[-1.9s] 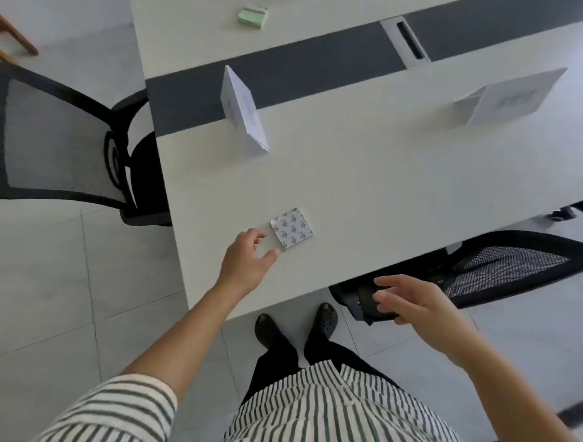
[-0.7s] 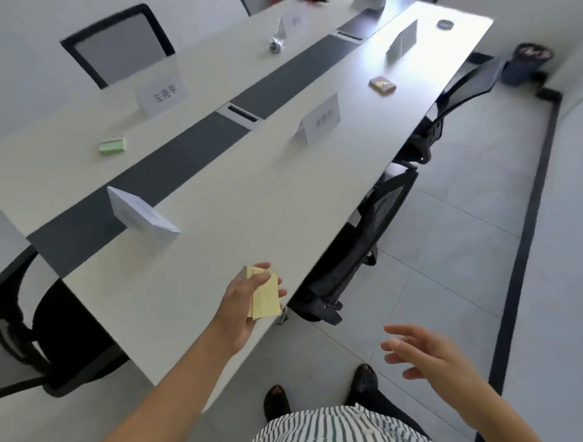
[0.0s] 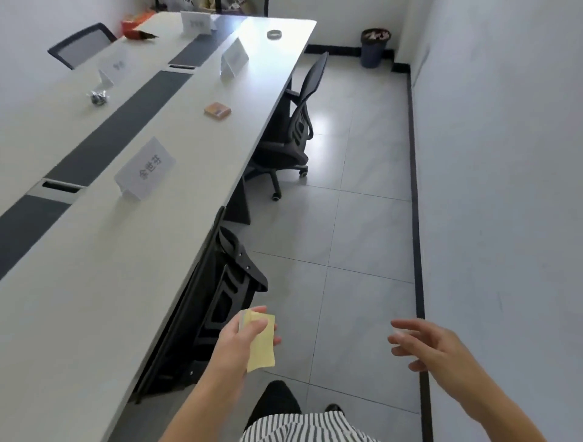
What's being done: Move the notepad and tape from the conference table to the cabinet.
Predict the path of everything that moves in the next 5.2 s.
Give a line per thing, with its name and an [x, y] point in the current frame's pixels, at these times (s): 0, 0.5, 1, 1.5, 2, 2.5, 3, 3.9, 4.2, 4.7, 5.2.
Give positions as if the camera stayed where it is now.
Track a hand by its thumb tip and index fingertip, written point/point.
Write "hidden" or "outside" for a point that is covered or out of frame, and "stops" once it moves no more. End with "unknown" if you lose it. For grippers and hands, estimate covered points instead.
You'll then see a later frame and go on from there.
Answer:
yellow sticky note pad with patterned back: [260, 341] [294, 207] [290, 134] [264, 112] [217, 101] [222, 113] [215, 109] [286, 63] [336, 51] [351, 26] outside
pink cartoon spiral notepad: [218, 110] [218, 110] [218, 110] [218, 110] [218, 110] [215, 114] [224, 111] [327, 71] [376, 69] [386, 38] [368, 2]
left hand: [265, 322]/[270, 310] [299, 196]/[302, 193] [293, 126]/[294, 124] [262, 103]/[261, 102] [212, 92]/[211, 93] [214, 108]/[212, 111] [207, 102]/[206, 104] [286, 56]/[287, 57] [336, 45]/[338, 46] [350, 21]/[352, 24] outside
right hand: [395, 335]/[389, 326] [398, 202]/[395, 200] [371, 121]/[368, 123] [312, 72]/[309, 74] [244, 80]/[243, 83] [218, 112]/[204, 105] [222, 98]/[218, 99] [327, 46]/[324, 61] [372, 55]/[370, 57] [382, 22]/[378, 29] outside

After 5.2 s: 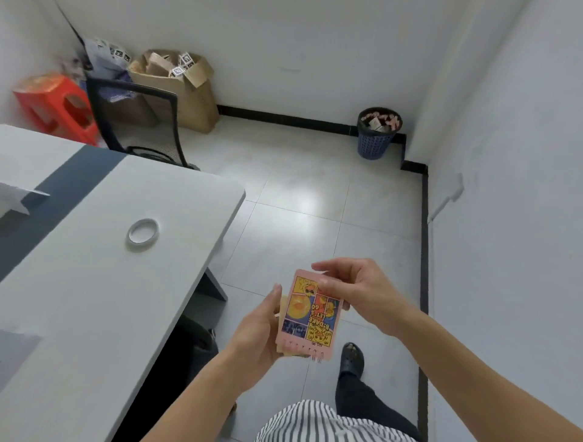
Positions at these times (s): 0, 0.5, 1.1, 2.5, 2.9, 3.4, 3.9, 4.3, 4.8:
yellow sticky note pad with patterned back: [282, 324] [289, 243] [158, 238] [220, 269] [359, 368] outside outside hidden hidden
pink cartoon spiral notepad: [311, 314] [269, 253] [147, 252] [228, 287] [379, 385] outside outside hidden hidden
white tape roll: [142, 232] [142, 232] [142, 232] [171, 235] [262, 348] outside hidden hidden hidden
left hand: [278, 288]/[310, 306] [259, 250]/[264, 237] [106, 242]/[138, 237] [188, 324]/[216, 295] outside/[378, 406] outside unknown
right hand: [320, 278]/[312, 271] [273, 221]/[266, 218] [180, 205]/[178, 203] [143, 240]/[154, 258] [275, 350]/[265, 372] outside unknown

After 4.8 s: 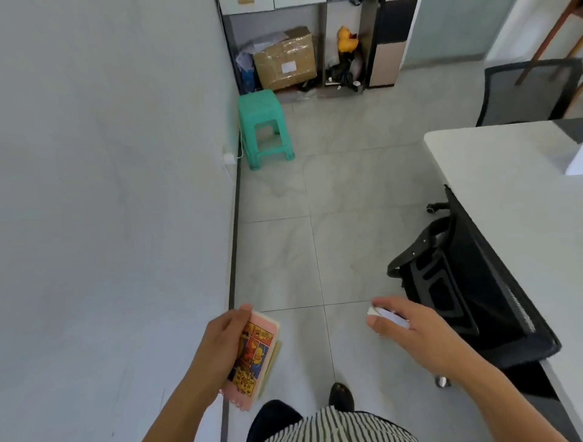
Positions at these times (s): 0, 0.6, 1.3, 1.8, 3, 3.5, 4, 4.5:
yellow sticky note pad with patterned back: [273, 360] hidden hidden [276, 14] outside outside outside outside
pink cartoon spiral notepad: [251, 359] [227, 143] [265, 38] [269, 7] outside outside outside outside
white tape roll: [389, 317] [307, 123] [320, 31] [316, 5] outside outside outside outside
left hand: [245, 302]/[249, 333] [228, 125]/[226, 143] [263, 29]/[262, 43] [268, 0]/[268, 12] outside outside outside outside
right hand: [371, 318]/[367, 300] [291, 116]/[299, 125] [309, 26]/[314, 34] [308, 1]/[311, 7] outside outside outside outside

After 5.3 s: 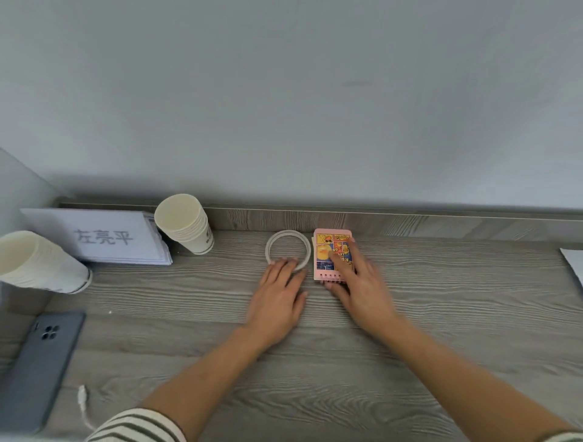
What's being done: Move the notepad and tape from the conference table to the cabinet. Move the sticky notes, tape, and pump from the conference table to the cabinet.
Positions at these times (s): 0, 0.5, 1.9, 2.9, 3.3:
left hand: [306, 292]/[301, 273] [305, 294]/[309, 284] outside unknown
right hand: [327, 285]/[333, 258] [347, 306]/[351, 289] unknown

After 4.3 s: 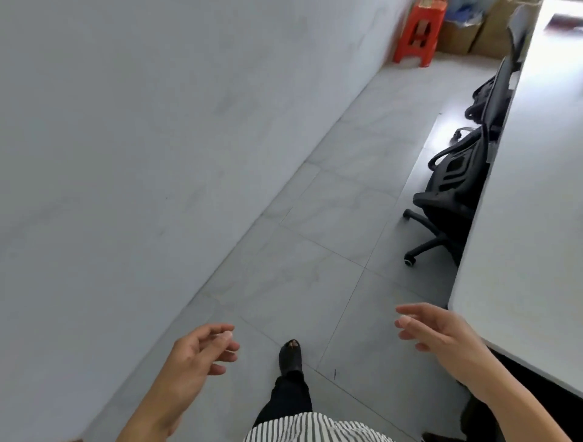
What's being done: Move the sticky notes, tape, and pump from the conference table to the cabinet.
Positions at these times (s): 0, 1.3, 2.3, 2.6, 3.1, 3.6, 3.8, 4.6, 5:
green sticky note pad: hidden outside outside outside [507, 0] outside outside outside outside
left hand: [226, 334]/[236, 330] [419, 89]/[423, 91] [544, 117]/[548, 122] [566, 108]/[568, 114] [484, 39]/[483, 47] [412, 13]/[405, 22] [412, 10]/[403, 16] outside outside
right hand: [400, 322]/[393, 314] [492, 146]/[492, 147] outside outside [467, 44]/[497, 32] [412, 28]/[414, 24] [421, 24]/[421, 24] [494, 17]/[496, 22] [524, 15]/[526, 19]

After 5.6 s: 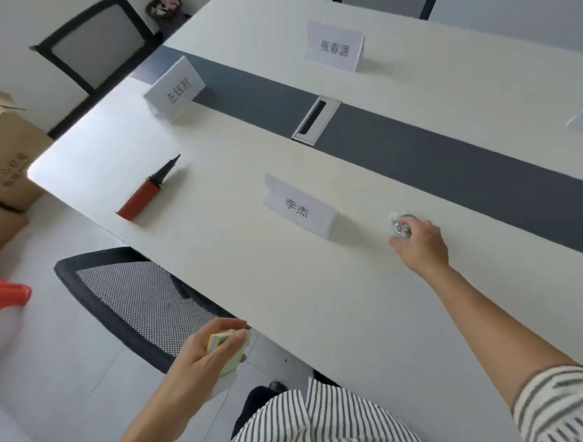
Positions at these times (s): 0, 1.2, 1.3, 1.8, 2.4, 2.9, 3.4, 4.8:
green sticky note pad: [228, 357] outside outside outside outside outside outside outside
black tape roll in clear wrapper: [403, 226] outside outside outside outside outside outside outside
red hand pump with black nozzle: [146, 190] [146, 190] [146, 190] [146, 190] [146, 190] [146, 190] [146, 183] outside
left hand: [248, 335]/[253, 333] outside outside outside outside outside outside outside
right hand: [392, 238]/[398, 222] outside outside outside outside [35, 203]/[53, 196] [126, 184]/[145, 185] outside

